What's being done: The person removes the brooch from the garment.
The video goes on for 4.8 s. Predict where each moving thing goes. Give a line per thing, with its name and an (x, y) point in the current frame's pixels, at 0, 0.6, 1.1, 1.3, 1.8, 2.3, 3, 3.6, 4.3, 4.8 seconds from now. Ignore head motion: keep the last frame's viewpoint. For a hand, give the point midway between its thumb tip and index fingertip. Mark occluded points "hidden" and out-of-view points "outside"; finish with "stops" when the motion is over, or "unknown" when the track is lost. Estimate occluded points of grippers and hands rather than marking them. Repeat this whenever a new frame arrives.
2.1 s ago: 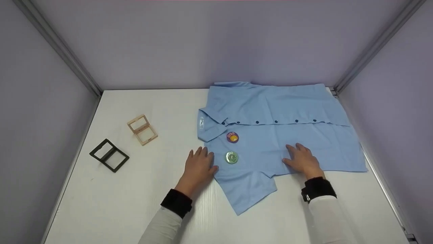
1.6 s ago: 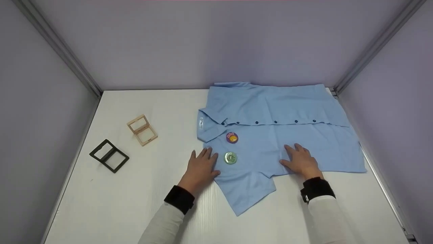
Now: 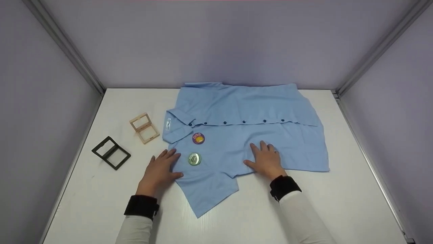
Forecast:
left hand: (179, 164) (180, 164) (183, 161) (187, 159) (196, 159) (196, 159) (194, 152) (189, 153) stops
right hand: (247, 153) (252, 155) (243, 154) (231, 155) (210, 158) (209, 161) (210, 163) (211, 167) (199, 159) (193, 163)

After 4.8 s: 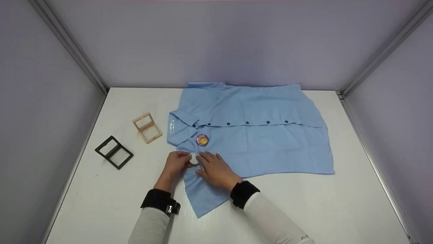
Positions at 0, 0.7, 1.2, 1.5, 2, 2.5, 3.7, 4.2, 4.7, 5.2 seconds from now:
green round brooch: (194, 159) (193, 159) (193, 159) (194, 159) (194, 159) (193, 159) (190, 162) (190, 157) (196, 154) (202, 153)

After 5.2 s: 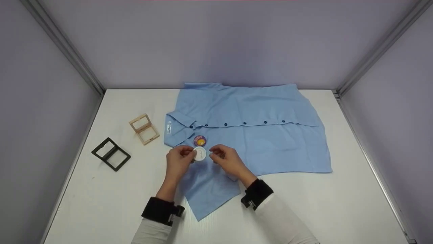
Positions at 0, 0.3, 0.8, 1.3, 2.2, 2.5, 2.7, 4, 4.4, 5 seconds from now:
green round brooch: (200, 154) (202, 154) (204, 155) (205, 155) (205, 156) (206, 157) (206, 157) (202, 153) (199, 154) (176, 152)
left hand: (194, 151) (196, 151) (198, 152) (200, 153) (200, 155) (200, 155) (200, 155) (197, 152) (193, 152) (170, 152)
right hand: (208, 153) (207, 153) (206, 153) (207, 153) (207, 154) (208, 154) (207, 154) (205, 156) (203, 156) (206, 162)

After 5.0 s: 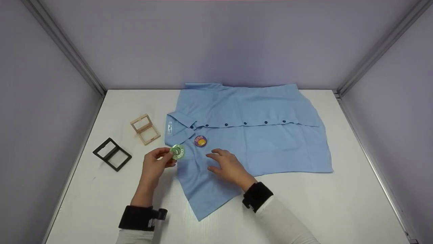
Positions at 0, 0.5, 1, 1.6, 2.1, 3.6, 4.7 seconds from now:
green round brooch: (177, 152) (153, 152) (115, 156) (114, 158) (116, 158) stops
left hand: (171, 152) (145, 153) (108, 157) (106, 160) (108, 159) (92, 154) (111, 145)
right hand: (206, 162) (211, 166) stops

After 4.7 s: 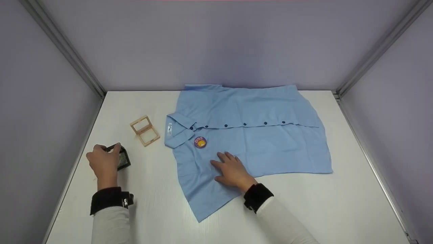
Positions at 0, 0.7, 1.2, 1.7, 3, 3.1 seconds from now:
left hand: (110, 146) (116, 157) (116, 160) (115, 161) (122, 152) (130, 151)

